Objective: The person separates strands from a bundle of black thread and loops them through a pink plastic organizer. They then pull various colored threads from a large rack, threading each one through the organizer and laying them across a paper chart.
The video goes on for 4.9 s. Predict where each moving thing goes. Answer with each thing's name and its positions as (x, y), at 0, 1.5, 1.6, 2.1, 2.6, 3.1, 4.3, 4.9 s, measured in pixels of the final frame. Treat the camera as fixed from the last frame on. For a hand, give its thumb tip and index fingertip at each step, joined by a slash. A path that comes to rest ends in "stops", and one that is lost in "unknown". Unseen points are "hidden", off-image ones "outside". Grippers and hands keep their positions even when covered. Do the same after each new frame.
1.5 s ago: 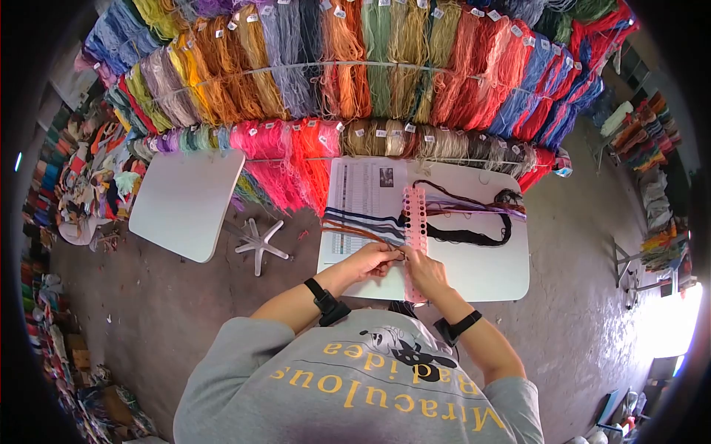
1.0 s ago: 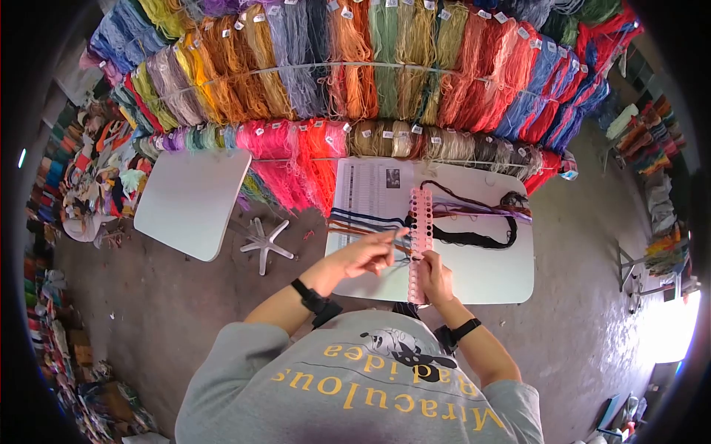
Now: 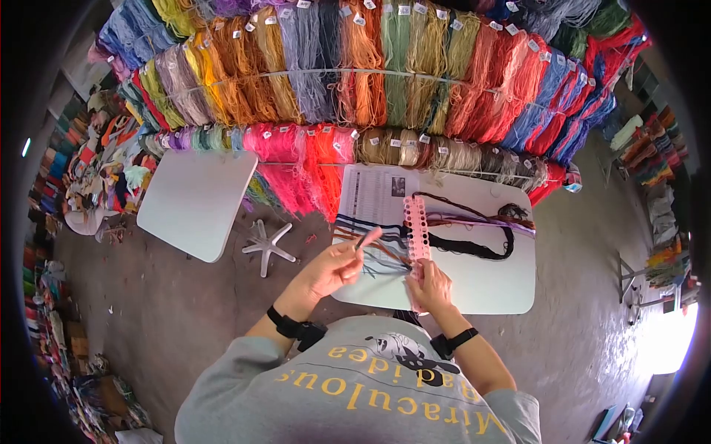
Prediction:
dark gray-blue thread strands: (380, 268) (372, 253) stops
light gray-blue thread strands: hidden hidden hidden hidden hidden hidden (273, 53) (312, 149)
left hand: (351, 251)/(358, 258) (289, 40)/(286, 46) (287, 42)/(285, 48) (293, 68)/(295, 79) (253, 49)/(253, 49) (276, 43)/(271, 41) (270, 45)/(273, 52) (329, 191)/(325, 191)
right hand: (410, 279)/(421, 263) (411, 278)/(420, 267) (411, 279)/(419, 267) (411, 278)/(418, 268) (412, 278)/(419, 269) (413, 277)/(419, 268) (413, 277)/(419, 270) (408, 219)/(405, 216)

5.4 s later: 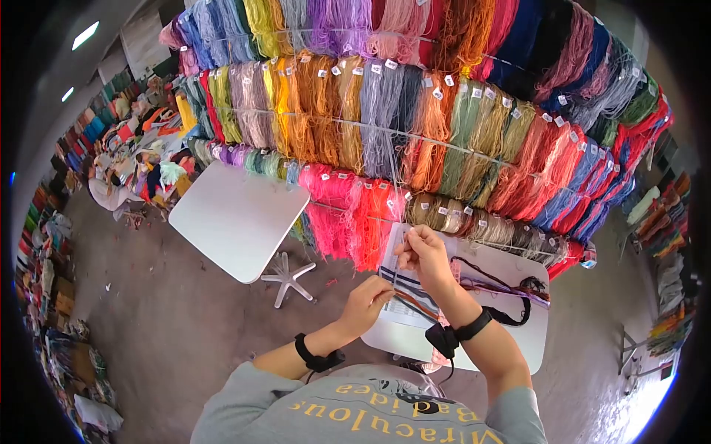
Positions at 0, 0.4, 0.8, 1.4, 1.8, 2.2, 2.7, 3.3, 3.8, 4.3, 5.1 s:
light gray-blue thread strands: (400, 244) (399, 220) (449, 203) (482, 333) (479, 340) (479, 339) (477, 340) (471, 340) (439, 297) (447, 281) (488, 336)
left hand: (391, 295)/(389, 292) (395, 300)/(395, 297) (406, 258)/(406, 249) (366, 96)/(363, 96) (357, 100)/(356, 102) (357, 101)/(355, 105) (368, 142)/(370, 145) (380, 239)/(381, 241) (436, 340)/(445, 336) (430, 357)/(442, 352) (392, 300)/(394, 305)
right hand: (412, 231)/(408, 238) (409, 225)/(400, 231) (478, 277)/(474, 285) (520, 344)/(514, 349) (520, 334)/(514, 339) (518, 333)/(512, 339) (509, 333)/(503, 330) (493, 337)/(498, 314) (468, 327)/(460, 319) (460, 321)/(456, 325) (603, 352)/(599, 351)

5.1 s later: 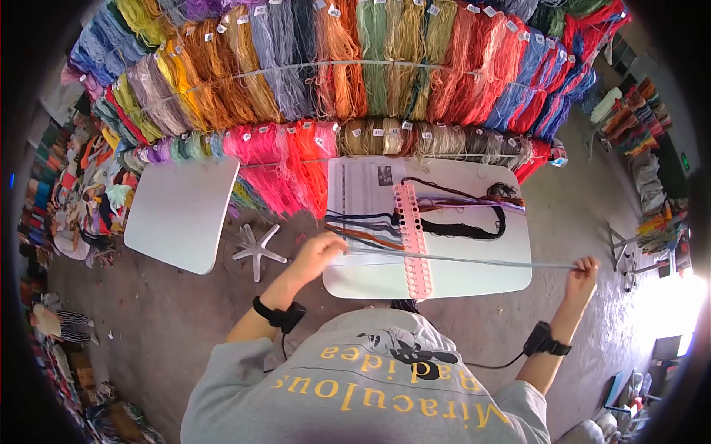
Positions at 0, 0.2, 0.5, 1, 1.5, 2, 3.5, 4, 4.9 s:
light gray-blue thread strands: (461, 260) (509, 274) (482, 286) (413, 265) (410, 261) (396, 261) (385, 271) (369, 258) (361, 263)
left hand: (341, 246)/(346, 250) (322, 227)/(332, 227) (391, 260)/(398, 263) (408, 262)/(411, 262) (411, 260)/(413, 263) (388, 252)/(391, 259) (366, 263)/(369, 278) (337, 255)/(344, 252) (263, 254)/(267, 259)
right hand: (598, 259)/(594, 258) (598, 258)/(600, 253) (427, 265)/(427, 261) (419, 260)/(421, 260) (415, 262)/(419, 261) (412, 267)/(418, 258) (405, 272)/(414, 254) stops

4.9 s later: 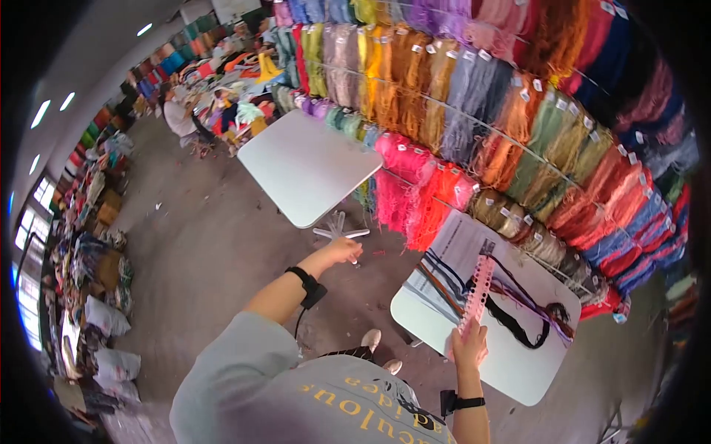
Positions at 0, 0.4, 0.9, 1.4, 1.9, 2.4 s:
pink plastic thread organizer: (473, 305) hidden hidden hidden (484, 270) (484, 299)
left hand: (361, 246)/(359, 252) (325, 157)/(329, 162) (304, 113)/(305, 115) (313, 114)/(312, 115) (409, 207)/(413, 213) (424, 223)/(424, 222)
right hand: (455, 333)/(474, 319) (455, 332)/(474, 318) (443, 311)/(459, 309) (452, 316)/(463, 307) (454, 319)/(468, 306) (462, 331)/(471, 324)

